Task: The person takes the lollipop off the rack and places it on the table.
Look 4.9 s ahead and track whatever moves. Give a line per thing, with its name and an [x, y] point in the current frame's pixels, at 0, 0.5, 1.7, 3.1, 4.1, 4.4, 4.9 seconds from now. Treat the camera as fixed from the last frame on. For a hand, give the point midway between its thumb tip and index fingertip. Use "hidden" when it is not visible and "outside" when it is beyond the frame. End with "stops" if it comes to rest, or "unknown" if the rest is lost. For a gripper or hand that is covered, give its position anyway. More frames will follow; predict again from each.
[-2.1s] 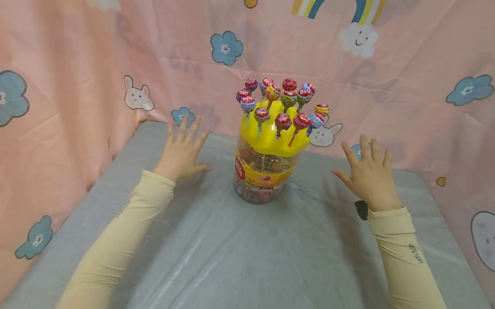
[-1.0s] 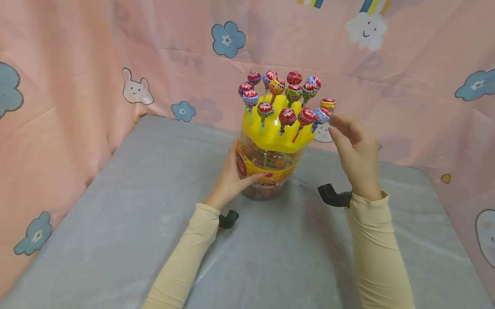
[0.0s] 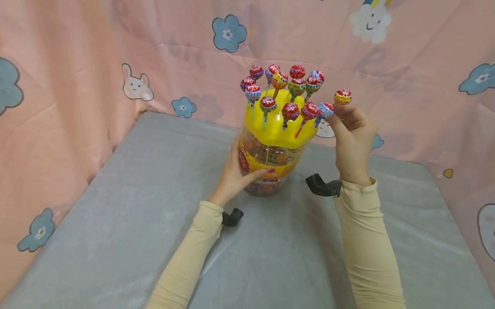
yellow-orange lollipop with green stick: [343, 98] [346, 132] [308, 178] stops
right hand: [334, 112] [338, 144] [311, 187] [317, 186] [312, 188] stops

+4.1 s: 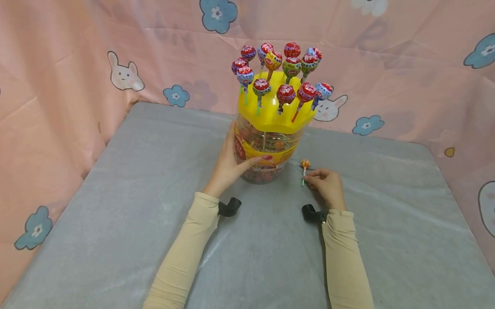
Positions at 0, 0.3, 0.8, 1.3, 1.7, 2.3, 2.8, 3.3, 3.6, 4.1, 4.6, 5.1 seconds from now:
blue lollipop with yellow stick: [324, 92] [324, 92] [324, 92] [324, 92] [324, 92] [324, 92] [324, 92] [324, 92] [324, 92] [320, 91] [324, 88] [340, 89]
right hand: [311, 175] [309, 177] [311, 177] [310, 177] [313, 176] [325, 156] [328, 136] [323, 114] [320, 110] [317, 107] [321, 104] [332, 107]

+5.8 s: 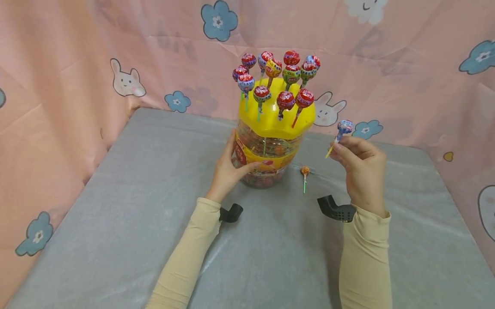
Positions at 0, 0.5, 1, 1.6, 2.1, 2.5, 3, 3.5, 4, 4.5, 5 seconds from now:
blue lollipop with yellow stick: [345, 129] [334, 151] [320, 167] [315, 174] [314, 173] [316, 173] [312, 178] stops
right hand: [341, 142] [335, 164] [326, 178] [321, 183] [320, 181] [323, 181] [324, 179] [328, 169] [332, 152] [330, 130] [326, 109]

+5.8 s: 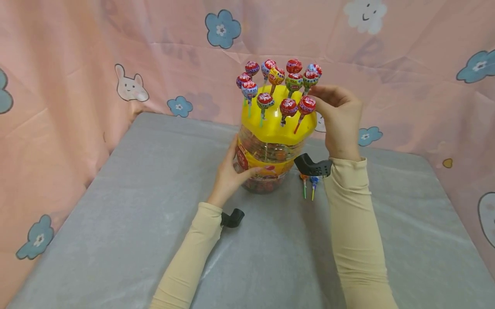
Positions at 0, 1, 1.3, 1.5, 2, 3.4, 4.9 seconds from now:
blue-purple lollipop with yellow stick: [314, 70] [327, 67] [338, 69] [344, 79] [351, 115] [329, 177] [324, 179]
right hand: [315, 92] [319, 87] [327, 89] [331, 97] [339, 131] [332, 189] [330, 189]

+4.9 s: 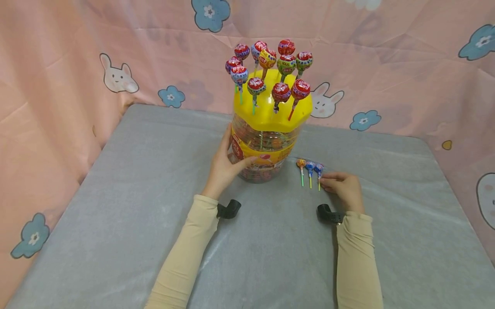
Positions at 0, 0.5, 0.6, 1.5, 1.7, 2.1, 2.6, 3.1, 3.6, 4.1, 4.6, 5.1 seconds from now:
green lollipop with orange stick: [304, 60] [304, 60] [304, 60] [304, 60] [304, 60] [304, 60] [304, 60] [304, 60] [304, 62] [320, 51] [347, 73] [368, 119]
right hand: [328, 177] [330, 173] [330, 173] [337, 155] [337, 152] [325, 130] [316, 100] [307, 84] [305, 82] [314, 74] [336, 96] [356, 135]

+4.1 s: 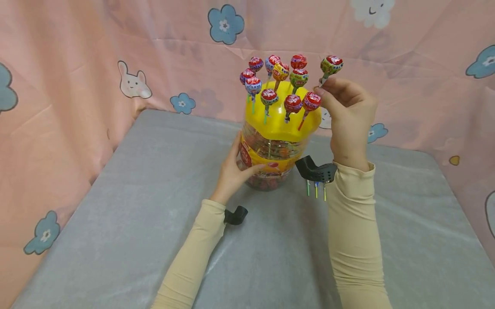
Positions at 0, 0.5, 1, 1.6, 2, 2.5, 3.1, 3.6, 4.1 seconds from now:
green lollipop with orange stick: [331, 65] [357, 87] [376, 131] [361, 160] [346, 172] [337, 179] stops
right hand: [324, 86] [345, 108] [364, 146] [358, 173] [346, 183] [338, 190] stops

